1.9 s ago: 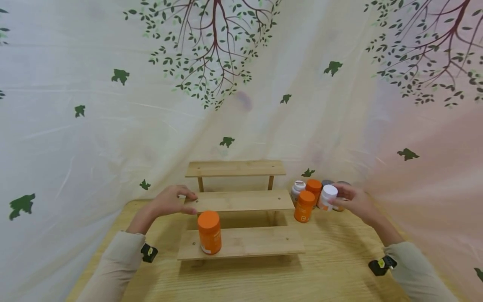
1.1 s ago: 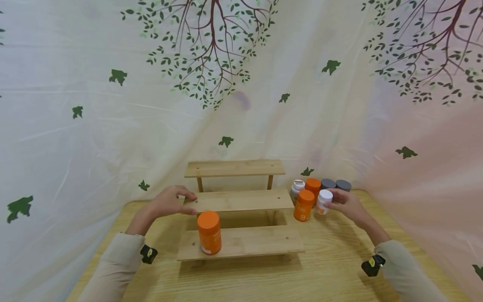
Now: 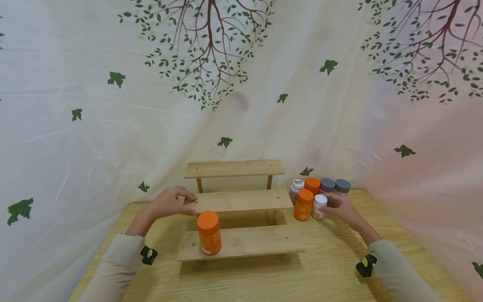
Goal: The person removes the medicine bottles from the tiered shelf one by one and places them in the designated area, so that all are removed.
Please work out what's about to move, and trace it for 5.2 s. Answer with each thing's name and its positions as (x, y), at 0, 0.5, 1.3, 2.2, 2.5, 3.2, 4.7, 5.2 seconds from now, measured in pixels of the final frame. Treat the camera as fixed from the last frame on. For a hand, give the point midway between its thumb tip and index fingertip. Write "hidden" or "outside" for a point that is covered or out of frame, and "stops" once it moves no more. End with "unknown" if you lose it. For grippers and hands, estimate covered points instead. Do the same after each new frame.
right hand: (319, 202) (319, 202) (323, 197) (309, 185) (293, 187) (253, 202) (214, 226) (211, 228)

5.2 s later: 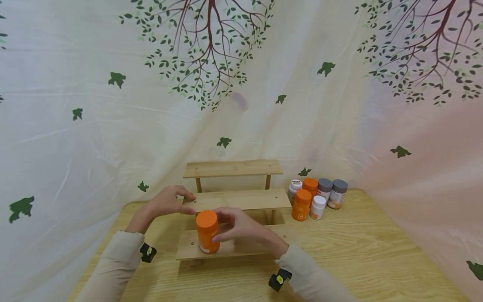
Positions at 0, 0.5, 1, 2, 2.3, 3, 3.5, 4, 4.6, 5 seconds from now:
large orange bottle with orange cap: (208, 232) (208, 231) (212, 232) (232, 228) (243, 223) (271, 206) (292, 195) (309, 188) (330, 185) (337, 187)
right hand: (210, 228) (210, 226) (213, 228) (233, 223) (244, 217) (273, 202) (294, 191) (311, 185) (333, 181) (340, 181)

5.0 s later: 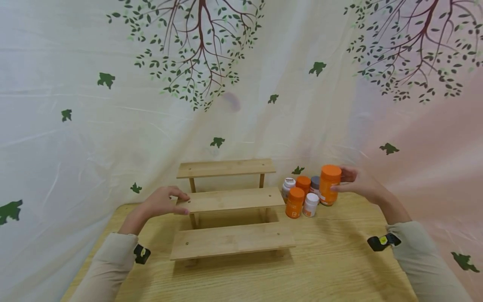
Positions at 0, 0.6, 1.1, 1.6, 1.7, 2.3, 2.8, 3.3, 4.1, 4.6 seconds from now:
large orange bottle with orange cap: (329, 185) (330, 188) (329, 192) (328, 196) (328, 197) (327, 200) stops
right hand: (331, 179) (332, 183) (330, 187) (328, 192) (328, 193) (328, 195) stops

